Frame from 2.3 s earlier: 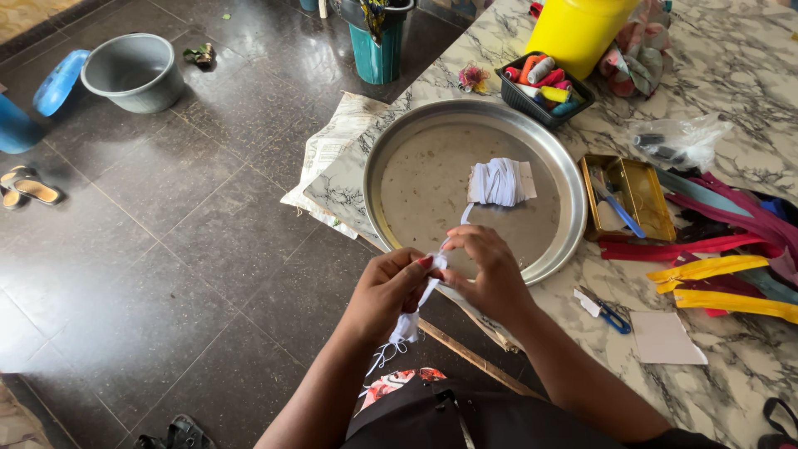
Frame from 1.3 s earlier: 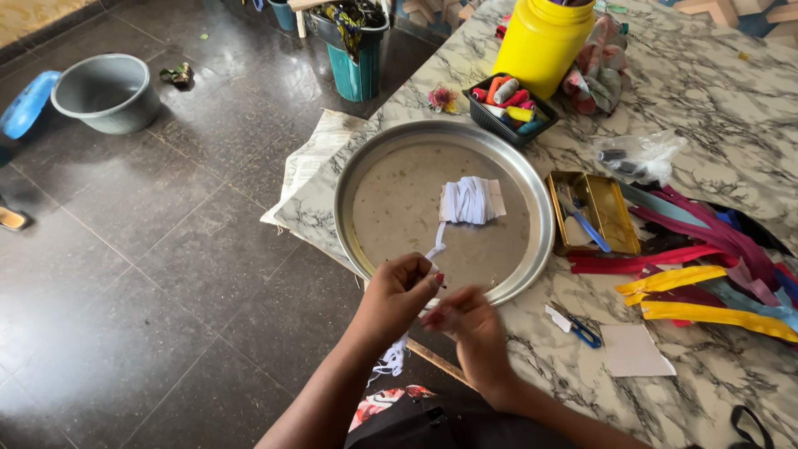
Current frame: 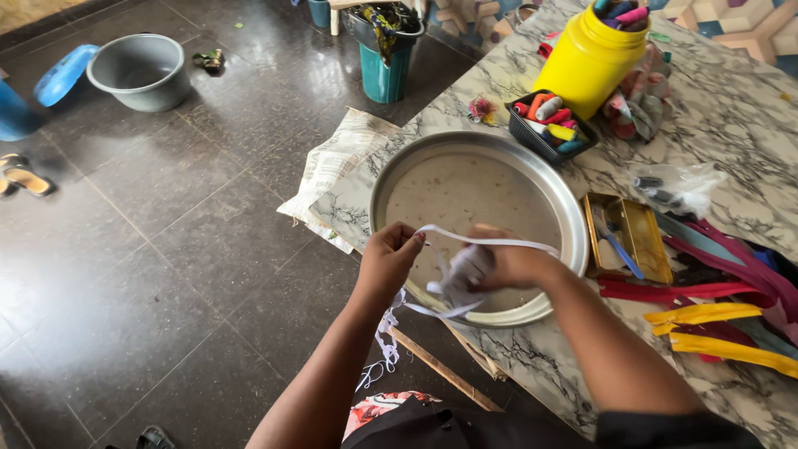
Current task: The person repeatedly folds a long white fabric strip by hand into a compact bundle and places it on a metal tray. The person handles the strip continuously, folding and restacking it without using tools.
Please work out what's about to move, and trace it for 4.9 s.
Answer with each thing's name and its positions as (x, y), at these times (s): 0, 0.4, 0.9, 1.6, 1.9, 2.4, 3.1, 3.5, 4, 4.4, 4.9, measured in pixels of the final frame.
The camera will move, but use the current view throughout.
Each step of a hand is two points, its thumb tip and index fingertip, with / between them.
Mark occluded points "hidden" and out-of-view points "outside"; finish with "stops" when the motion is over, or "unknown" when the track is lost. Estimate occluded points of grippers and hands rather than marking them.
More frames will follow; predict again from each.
white fabric strip bundle wound on card: (466, 272) (517, 300) (511, 253) (521, 190) (484, 228) (492, 231) stops
tangled white fabric strip: (391, 318) (410, 318) (412, 321) (419, 322) (422, 319) (416, 318) (444, 320) (435, 314) (437, 298) (431, 299) (426, 307)
left hand: (424, 234)/(424, 244) (435, 238)/(437, 247) (447, 246)/(458, 269) (449, 282)/(458, 243) (449, 259)/(453, 244) (452, 271)/(455, 252) (450, 290)/(452, 283) (442, 266)/(444, 267) (454, 255)/(446, 247) (462, 246)/(456, 238) (463, 236)/(457, 228)
right hand: (478, 292)/(466, 250) (534, 292)/(490, 258) (525, 261)/(532, 211) (522, 188)/(551, 172) (494, 217)/(527, 200) (481, 264)/(479, 273) (504, 234)/(504, 229) (455, 286)/(452, 258) (488, 265)/(492, 214) (521, 253)/(531, 232) (488, 238)/(533, 186)

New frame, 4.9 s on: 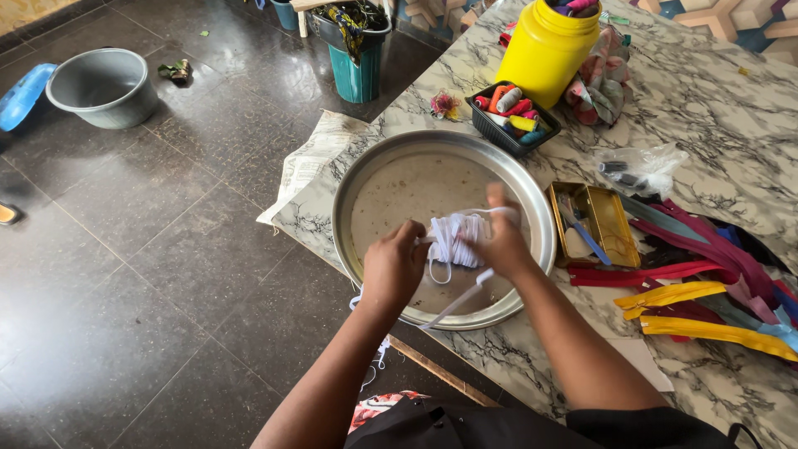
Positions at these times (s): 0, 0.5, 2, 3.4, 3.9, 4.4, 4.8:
white fabric strip bundle wound on card: (458, 239) (441, 255) (430, 208) (421, 211) stops
tangled white fabric strip: (393, 318) (370, 347) (385, 307) (376, 301) (392, 312) (386, 322) (378, 305)
left hand: (427, 243)/(421, 236) (413, 236)/(407, 226) (397, 278)/(401, 252) (301, 307)/(311, 312) (394, 317)/(387, 309) (385, 318)/(376, 309) (366, 317)/(372, 316)
right hand: (458, 241)/(501, 185) (437, 283)/(444, 223) (440, 179)/(457, 179) (411, 262)/(408, 272) (400, 280)/(401, 291) (406, 330)/(400, 314) (395, 301)/(395, 304)

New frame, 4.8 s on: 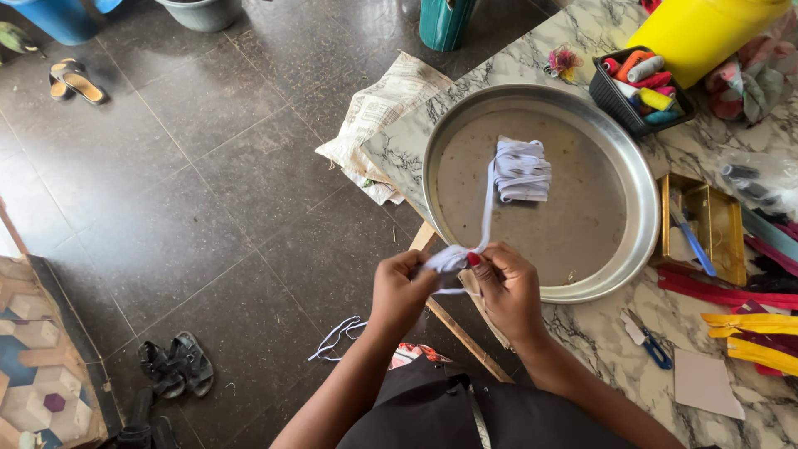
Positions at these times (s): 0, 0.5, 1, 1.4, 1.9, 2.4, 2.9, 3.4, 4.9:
tangled white fabric strip: (449, 262) (436, 286) (434, 283) (443, 290) (447, 281) (452, 285) (446, 280) (462, 280) (440, 272)
left hand: (432, 272)/(438, 271) (403, 283)/(421, 260) (414, 261)/(418, 266) (420, 276)/(417, 257) (443, 279)/(439, 256) (443, 276)/(440, 245) (417, 269)/(418, 263) (445, 272)/(440, 264) (400, 257)/(420, 260)
right hand: (472, 261)/(470, 264) (469, 278)/(466, 279) (497, 252)/(488, 262) (503, 250)/(492, 261) (535, 233)/(523, 241) (481, 261)/(466, 260) (514, 246)/(503, 260) (459, 281)/(457, 268) (472, 271)/(474, 271)

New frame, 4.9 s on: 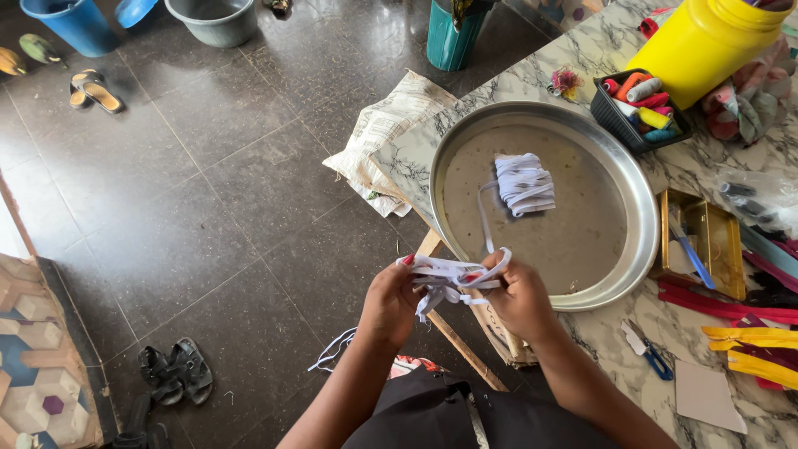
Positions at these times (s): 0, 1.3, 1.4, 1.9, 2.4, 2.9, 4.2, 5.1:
tangled white fabric strip: (445, 278) (446, 274) (449, 274) (449, 281) (438, 272) (413, 262) (452, 245) (503, 205)
left hand: (407, 262)/(426, 265) (441, 284)/(448, 273) (448, 289)/(449, 273) (445, 293)/(444, 282) (432, 272)/(434, 262) (387, 256)/(395, 244) (398, 253)/(387, 238) (387, 276)/(389, 270)
right hand: (477, 279)/(478, 278) (455, 291)/(450, 273) (456, 292)/(452, 271) (477, 276)/(477, 265) (470, 271)/(457, 254) (513, 238)/(502, 242) (473, 232)/(469, 226) (535, 190)/(533, 188)

